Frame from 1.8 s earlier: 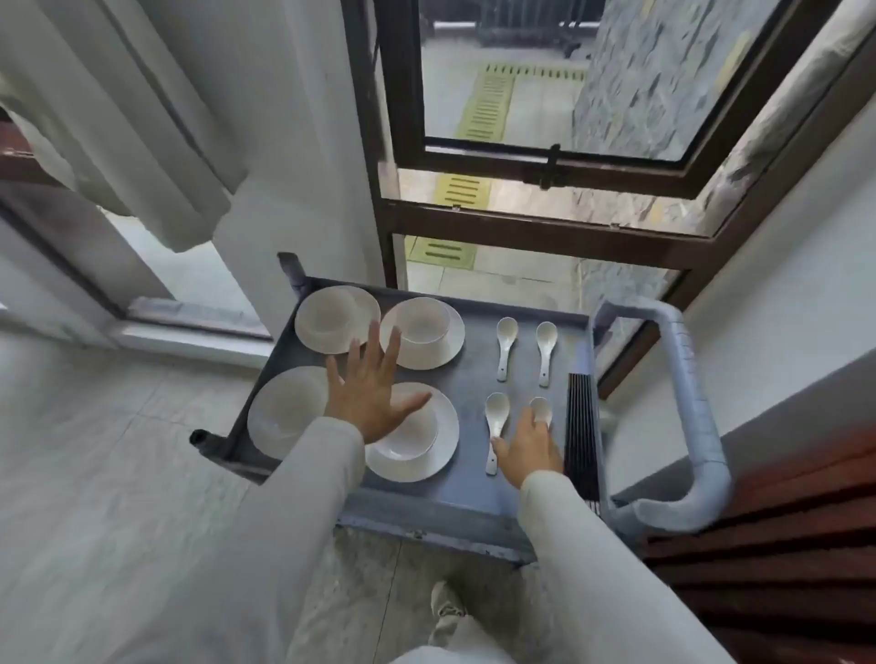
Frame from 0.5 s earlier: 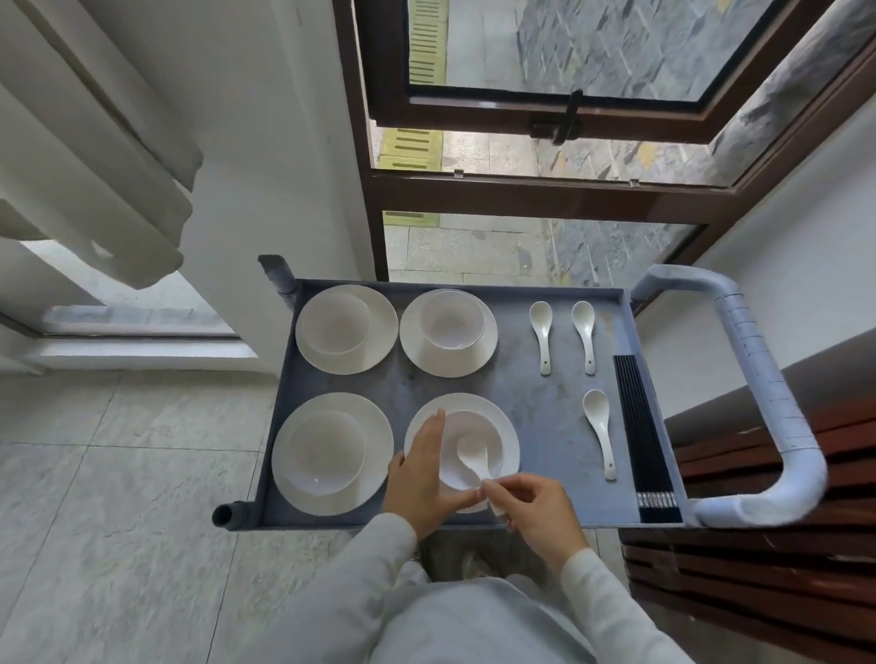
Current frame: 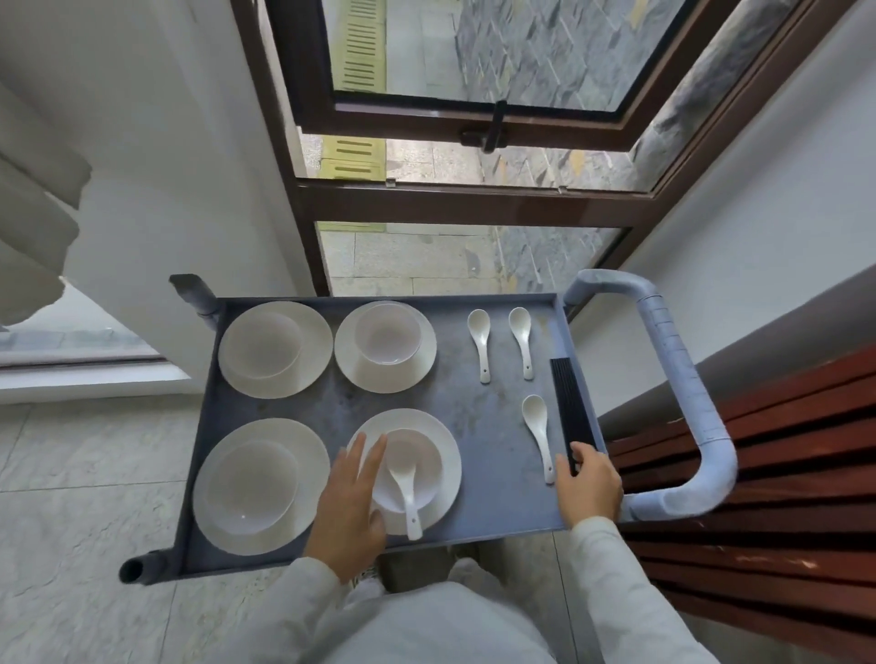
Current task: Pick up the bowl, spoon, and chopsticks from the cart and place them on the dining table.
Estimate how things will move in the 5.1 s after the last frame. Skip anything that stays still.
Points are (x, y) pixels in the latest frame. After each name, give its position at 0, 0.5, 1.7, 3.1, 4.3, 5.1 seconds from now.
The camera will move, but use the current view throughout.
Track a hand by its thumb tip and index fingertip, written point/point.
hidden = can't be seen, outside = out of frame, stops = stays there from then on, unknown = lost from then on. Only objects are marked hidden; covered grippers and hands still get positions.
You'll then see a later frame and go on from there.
white plate: (404, 471) (404, 471) (404, 471) (404, 471) (400, 476) outside
white bowl: (402, 470) (402, 470) (402, 470) (402, 470) (391, 475) outside
white ceramic spoon: (407, 490) (407, 490) (407, 490) (407, 490) (406, 480) outside
pair of black chopsticks: hidden (561, 406) (558, 399) (437, 459) (443, 456) outside
left hand: (376, 509)/(380, 438) (534, 460)/(528, 432) (525, 468)/(517, 449) (372, 494)/(353, 463) (373, 509)/(338, 499) outside
right hand: (559, 460)/(568, 452) (568, 456)/(574, 461) (577, 455)/(571, 452) (433, 470)/(447, 479) (430, 453)/(432, 429) outside

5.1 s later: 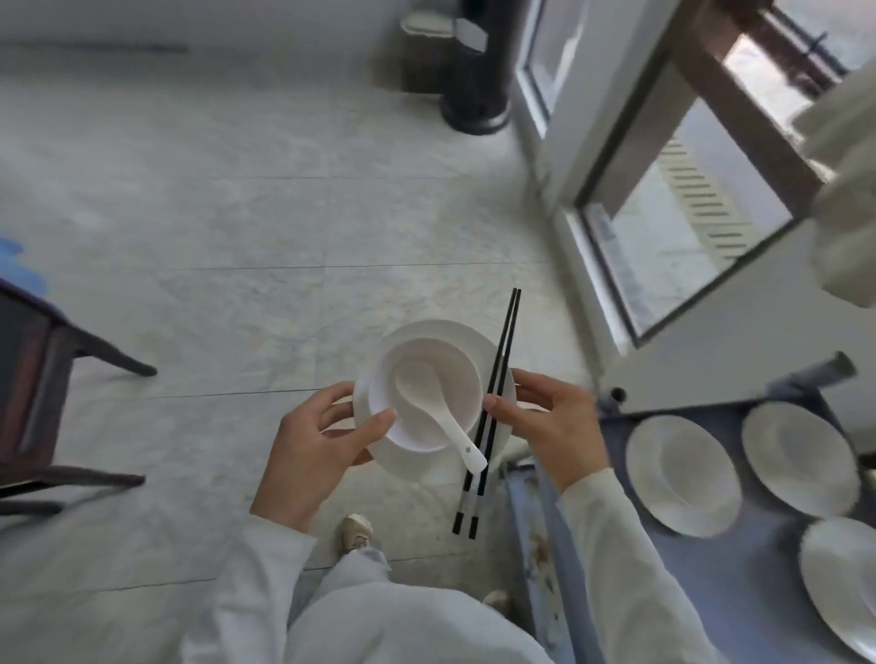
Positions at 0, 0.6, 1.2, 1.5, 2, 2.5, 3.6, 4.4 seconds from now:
white plate: (434, 400) (176, 302) (63, 214) outside outside outside outside outside
white bowl: (426, 394) (162, 295) (39, 210) outside outside outside outside outside
white ceramic spoon: (437, 409) (150, 323) (50, 234) outside outside outside outside hidden
pair of black chopsticks: (489, 412) (241, 299) (116, 197) (4, 198) outside outside outside hidden
left hand: (394, 418)/(373, 384) (112, 314)/(107, 303) (16, 222)/(2, 241) outside outside outside outside outside
right hand: (482, 402)/(493, 374) (230, 286)/(241, 267) (99, 190)/(93, 180) outside outside outside outside outside

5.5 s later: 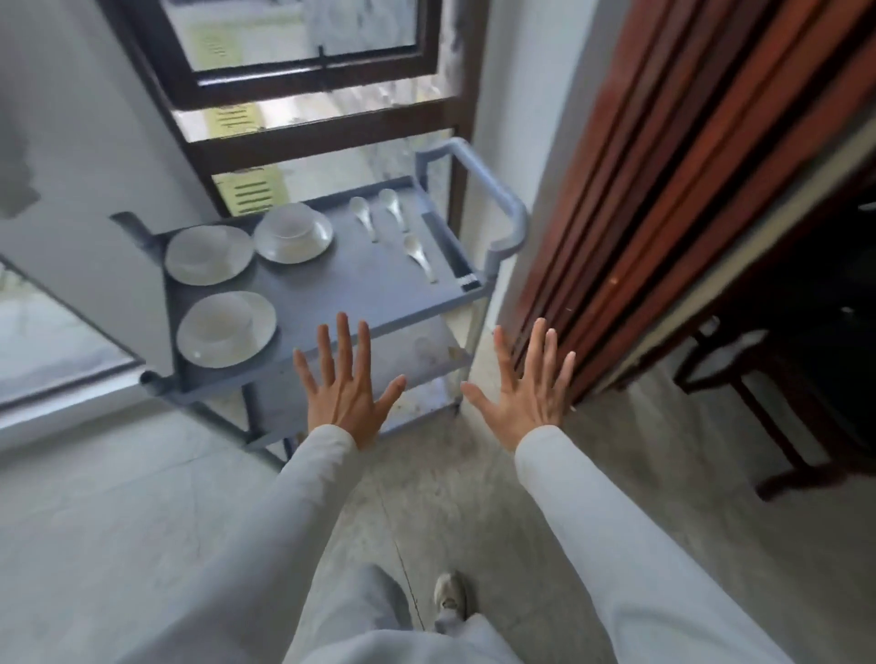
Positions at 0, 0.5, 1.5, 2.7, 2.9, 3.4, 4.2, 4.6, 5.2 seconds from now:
white plate: (293, 235) (293, 235) (300, 234) (340, 283) stops
white bowl: (290, 226) (290, 226) (299, 236) (336, 272) stops
white ceramic spoon: (363, 215) (363, 215) (364, 225) (346, 291) (346, 291) (346, 291) (346, 291) (340, 290) (338, 288)
pair of black chopsticks: hidden hidden hidden hidden (432, 231) (430, 233) (370, 270) (367, 269) (361, 263)
left hand: (399, 377)/(356, 325) (312, 280)/(267, 248) (299, 267)/(276, 259) (316, 268)/(303, 259) (332, 265)/(316, 253) (357, 268)/(327, 248) (310, 273)/(286, 277) (309, 278)/(307, 282) (310, 288)/(305, 289)
right hand: (469, 383)/(501, 329) (364, 276)/(382, 231) (361, 231)/(366, 236) (445, 253)/(450, 251) (443, 252)/(448, 257) (429, 241)/(432, 243) (362, 268)/(375, 265) (365, 270)/(374, 272) (357, 265)/(366, 260)

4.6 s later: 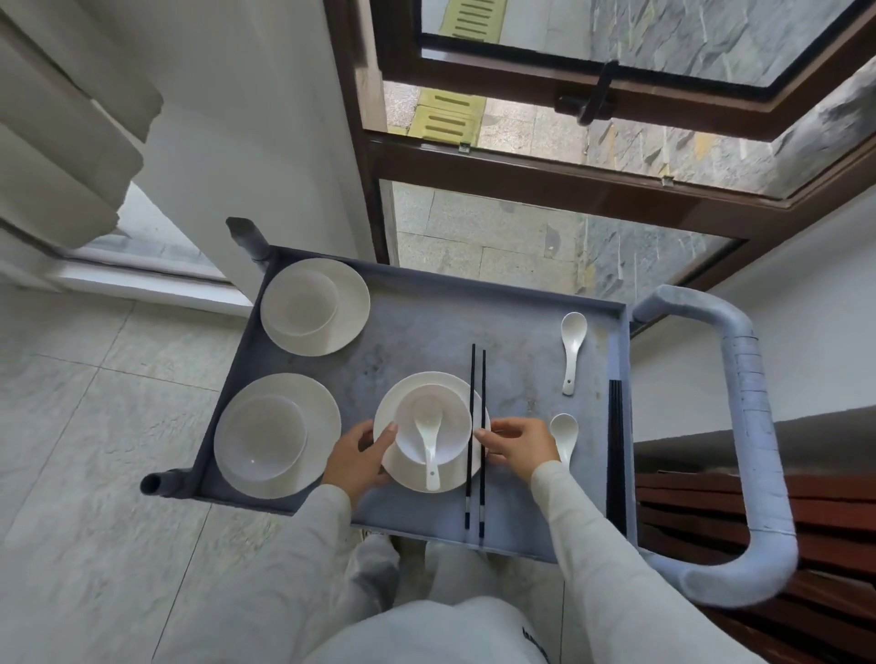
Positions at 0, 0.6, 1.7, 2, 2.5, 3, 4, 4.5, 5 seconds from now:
white plate: (431, 431) (431, 437) outside outside outside outside hidden hidden hidden
white bowl: (433, 424) (428, 426) outside outside outside outside hidden hidden hidden
white ceramic spoon: (430, 437) (427, 440) outside outside outside outside hidden hidden hidden
pair of black chopsticks: (476, 441) (472, 433) outside outside outside outside hidden hidden hidden
left hand: (394, 425)/(391, 423) (388, 443)/(382, 437) outside outside outside unknown
right hand: (474, 436)/(488, 430) (467, 431)/(483, 423) outside outside outside outside unknown

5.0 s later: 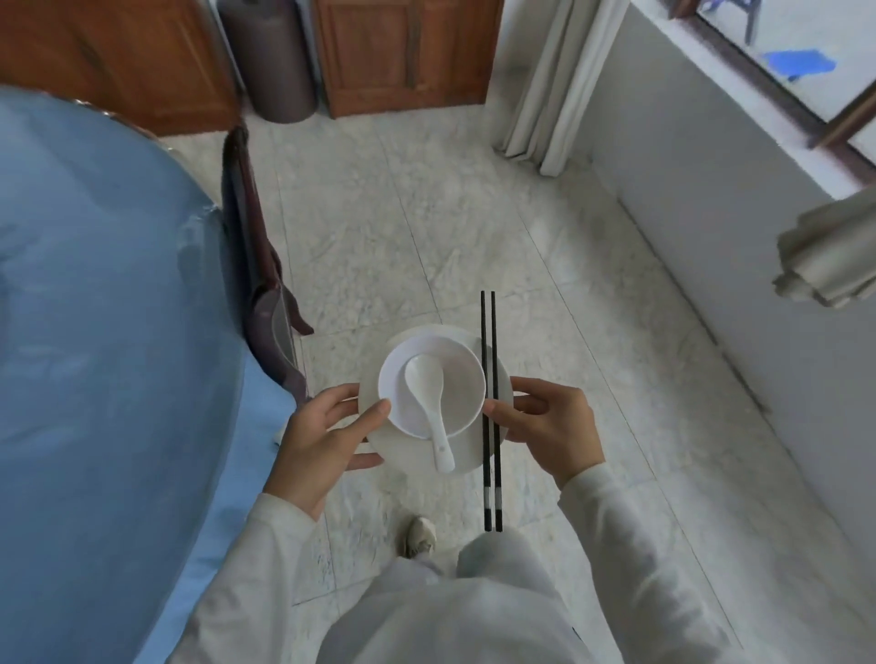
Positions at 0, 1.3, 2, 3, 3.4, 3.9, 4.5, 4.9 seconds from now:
white plate: (435, 401) (185, 135) (118, 244) (151, 279) (151, 279) (151, 279) hidden hidden
white bowl: (431, 386) (163, 114) (100, 234) (135, 271) (135, 271) (135, 271) hidden hidden
white ceramic spoon: (431, 405) (181, 132) (119, 241) (144, 275) hidden hidden hidden hidden
pair of black chopsticks: (491, 411) (218, 117) (126, 215) (116, 246) (116, 246) (116, 246) hidden hidden
left hand: (384, 399)/(375, 383) (153, 141)/(146, 159) (115, 256)/(109, 268) (140, 295)/(141, 321) (129, 381)/(122, 432) (214, 643)/outside outside unknown
right hand: (482, 401)/(493, 380) (203, 106)/(188, 94) (124, 213)/(104, 210) (119, 241)/(141, 227) (45, 304)/(60, 308) (127, 613)/outside outside unknown

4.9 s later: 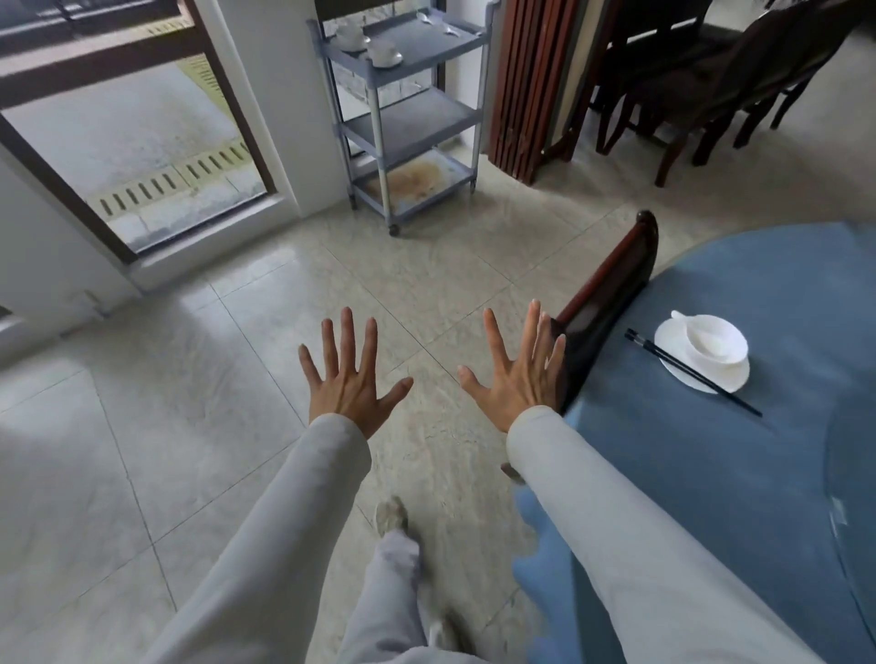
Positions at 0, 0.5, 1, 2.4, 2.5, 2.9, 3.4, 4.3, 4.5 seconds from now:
white plate: (385, 59) (385, 59) (385, 59) (385, 59) (385, 59) (382, 55) (385, 65) (416, 39) (417, 37)
white bowl: (383, 52) (383, 52) (383, 52) (383, 52) (383, 52) (381, 51) (383, 65) (417, 43) (418, 43)
white ceramic spoon: hidden (448, 30) (448, 30) (448, 30) (448, 30) (448, 30) (448, 30) (447, 28) (431, 21)
left hand: (407, 372)/(366, 317) (401, 210)/(376, 170) (406, 132)/(385, 101) (379, 28)/(363, 26) (379, 26)/(363, 24) (383, 40)/(369, 39) (380, 45)/(366, 47) (419, 37)/(406, 42) (421, 38)/(408, 42)
right hand: (464, 363)/(494, 308) (449, 207)/(478, 163) (439, 135)/(462, 97) (396, 36)/(401, 20) (395, 37)/(399, 27) (399, 50)/(399, 56) (398, 55)/(400, 60) (448, 26)/(451, 29) (433, 20)/(436, 19)

